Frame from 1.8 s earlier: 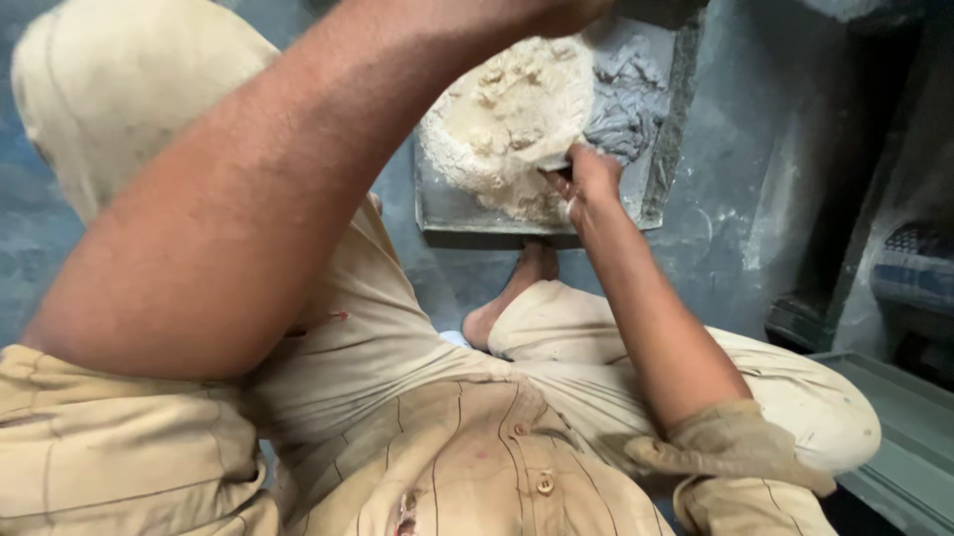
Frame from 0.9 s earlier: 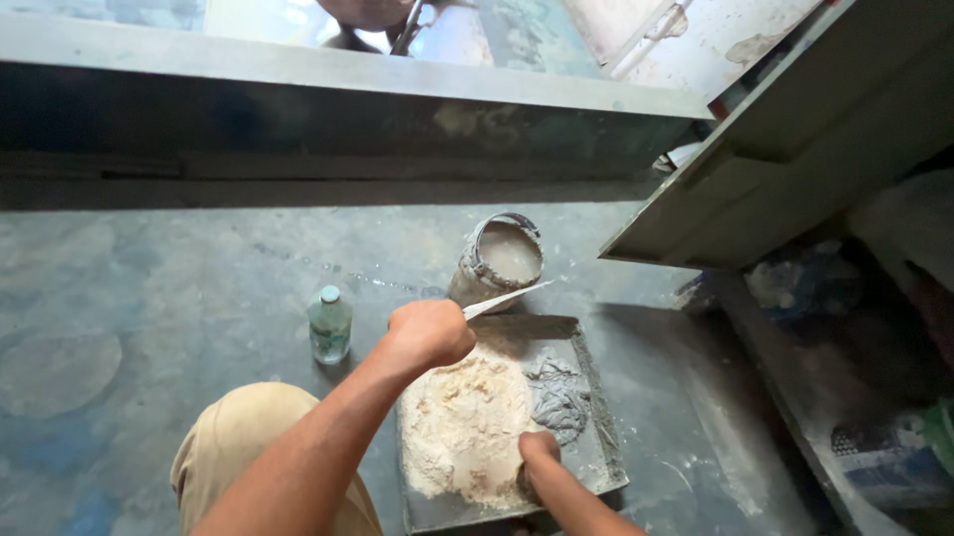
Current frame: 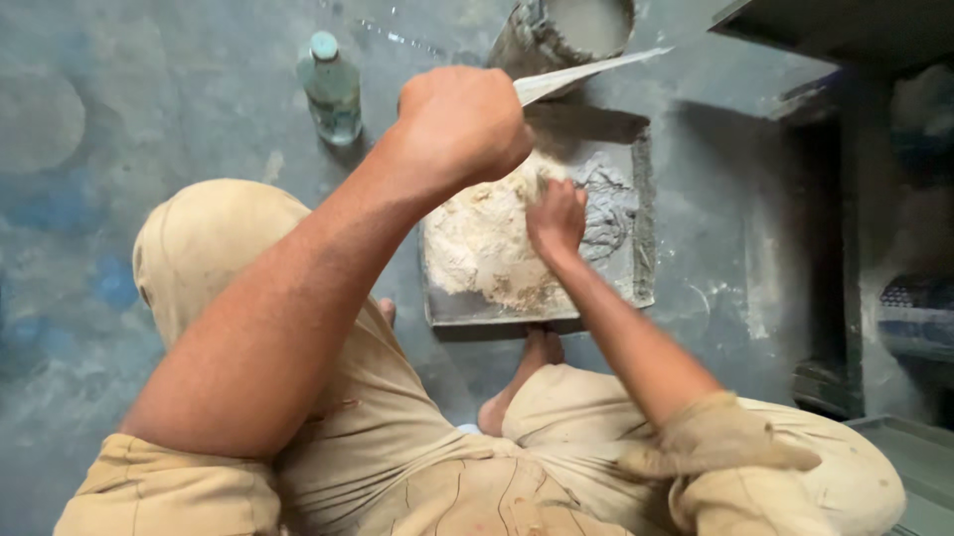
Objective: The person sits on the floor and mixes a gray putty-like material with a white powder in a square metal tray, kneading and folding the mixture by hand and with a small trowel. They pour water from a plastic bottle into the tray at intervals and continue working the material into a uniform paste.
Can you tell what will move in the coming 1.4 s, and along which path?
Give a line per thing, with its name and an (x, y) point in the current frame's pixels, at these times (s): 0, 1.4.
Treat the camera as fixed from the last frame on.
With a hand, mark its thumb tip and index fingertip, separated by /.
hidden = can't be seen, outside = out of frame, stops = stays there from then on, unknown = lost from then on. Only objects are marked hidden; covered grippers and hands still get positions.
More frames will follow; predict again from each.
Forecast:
cream putty and powder mixture: (486, 235) (493, 258)
left hand: (499, 130)/(484, 129) (521, 127)/(514, 120)
right hand: (536, 194)/(541, 175) (471, 176)/(482, 140)

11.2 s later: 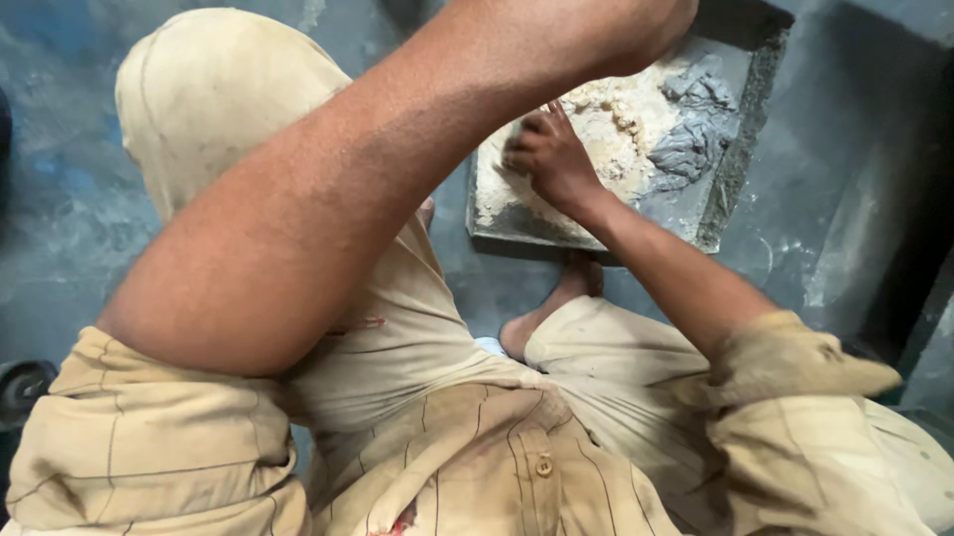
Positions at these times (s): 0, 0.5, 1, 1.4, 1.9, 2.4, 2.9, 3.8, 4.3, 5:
cream putty and powder mixture: (599, 137) (574, 145) (592, 142) (552, 161) (567, 158) (562, 171) (550, 168) (569, 170) stops
right hand: (516, 158)/(501, 157) (561, 185)/(542, 184) (517, 167)/(514, 164) (597, 91)/(586, 91) (590, 54)/(617, 32) (598, 88)/(610, 78) (567, 76)/(589, 47) (565, 9)/outside (554, 38)/(555, 11) (639, 196)/(641, 196)

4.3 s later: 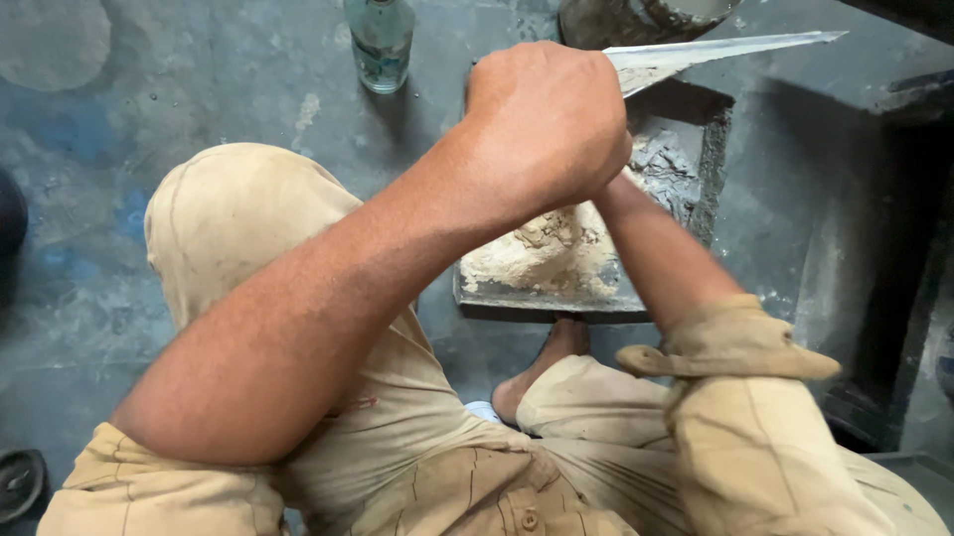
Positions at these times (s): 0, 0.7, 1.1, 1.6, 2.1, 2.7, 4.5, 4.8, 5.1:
wide metal scraper: (663, 60) (657, 86) (654, 101) (676, 85) (674, 92) (660, 94) hidden (674, 104) (660, 105)
small putty scraper: hidden (600, 256) (549, 273) (578, 196) (556, 239) hidden (505, 284) (532, 219) (529, 238)
cream putty and powder mixture: (544, 241) (547, 233) (552, 228) (527, 228) (539, 218) (527, 228) (552, 235) (542, 233) (533, 240)
left hand: (592, 131)/(573, 119) (621, 140)/(609, 130) (609, 134)/(591, 121) (597, 141)/(575, 133) (599, 141)/(576, 133) (594, 150)/(562, 138) (651, 139)/(641, 131) (626, 137)/(613, 129) (619, 141)/(606, 132)
right hand: (523, 128)/(522, 106) (615, 256)/(617, 256) (570, 248)/(569, 242) (583, 181)/(580, 177) (550, 250)/(548, 232) (581, 173)/(582, 172) (525, 264)/(532, 260) (544, 184)/(547, 184) (563, 158)/(569, 163)

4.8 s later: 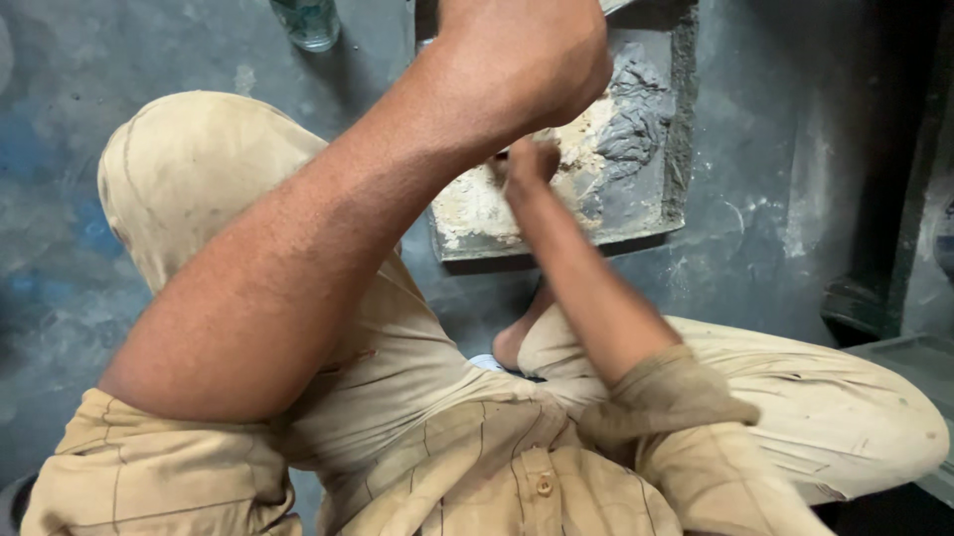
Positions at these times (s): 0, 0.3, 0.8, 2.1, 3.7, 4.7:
wide metal scraper: (614, 4) (600, 8) hidden outside hidden (591, 7)
small putty scraper: (502, 158) (502, 178) (501, 214) hidden (504, 206) (517, 183)
left hand: (571, 49)/(557, 43) (565, 54)/(551, 48) (572, 47)/(556, 38) (561, 53)/(538, 40) (608, 36)/(601, 42) (548, 49)/(533, 34)
right hand: (508, 119)/(512, 120) (522, 88)/(530, 93) (498, 228)/(498, 203) (507, 129)/(523, 98) (523, 174)/(521, 175) (512, 188)/(521, 172)

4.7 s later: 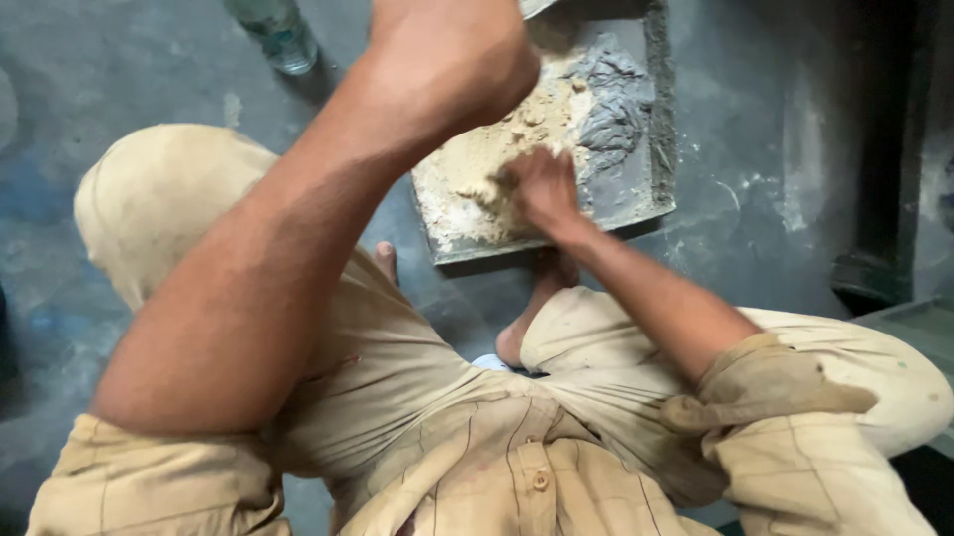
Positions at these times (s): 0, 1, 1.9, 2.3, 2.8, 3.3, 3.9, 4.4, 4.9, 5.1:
wide metal scraper: (537, 6) outside outside (548, 15) (581, 125) (580, 137) (558, 129) (524, 109) (512, 125) (501, 125)
small putty scraper: (502, 180) (538, 150) (555, 142) (564, 138) (620, 120) (587, 135) (558, 113) (530, 119) (660, 48) (658, 51)
cream putty and powder mixture: (492, 156) (509, 135) (515, 131) (529, 139) (584, 200) stops
left hand: (501, 50)/(488, 38) (476, 55)/(445, 54) (471, 61)/(440, 60) (462, 67)/(451, 12) (489, 119)/(548, 68) (529, 140)/(550, 104) (537, 145)/(527, 123) (517, 155)/(506, 142) (469, 198)/(481, 182) (486, 176)/(488, 177)
right hand: (498, 185)/(505, 169) (526, 148)/(535, 137) (576, 84)/(580, 91) (558, 149)/(553, 143) (631, 122)/(621, 120) (590, 133)/(584, 136) (557, 133)/(554, 145) (543, 135)/(544, 138) (672, 62)/(660, 65) (663, 62)/(643, 55)

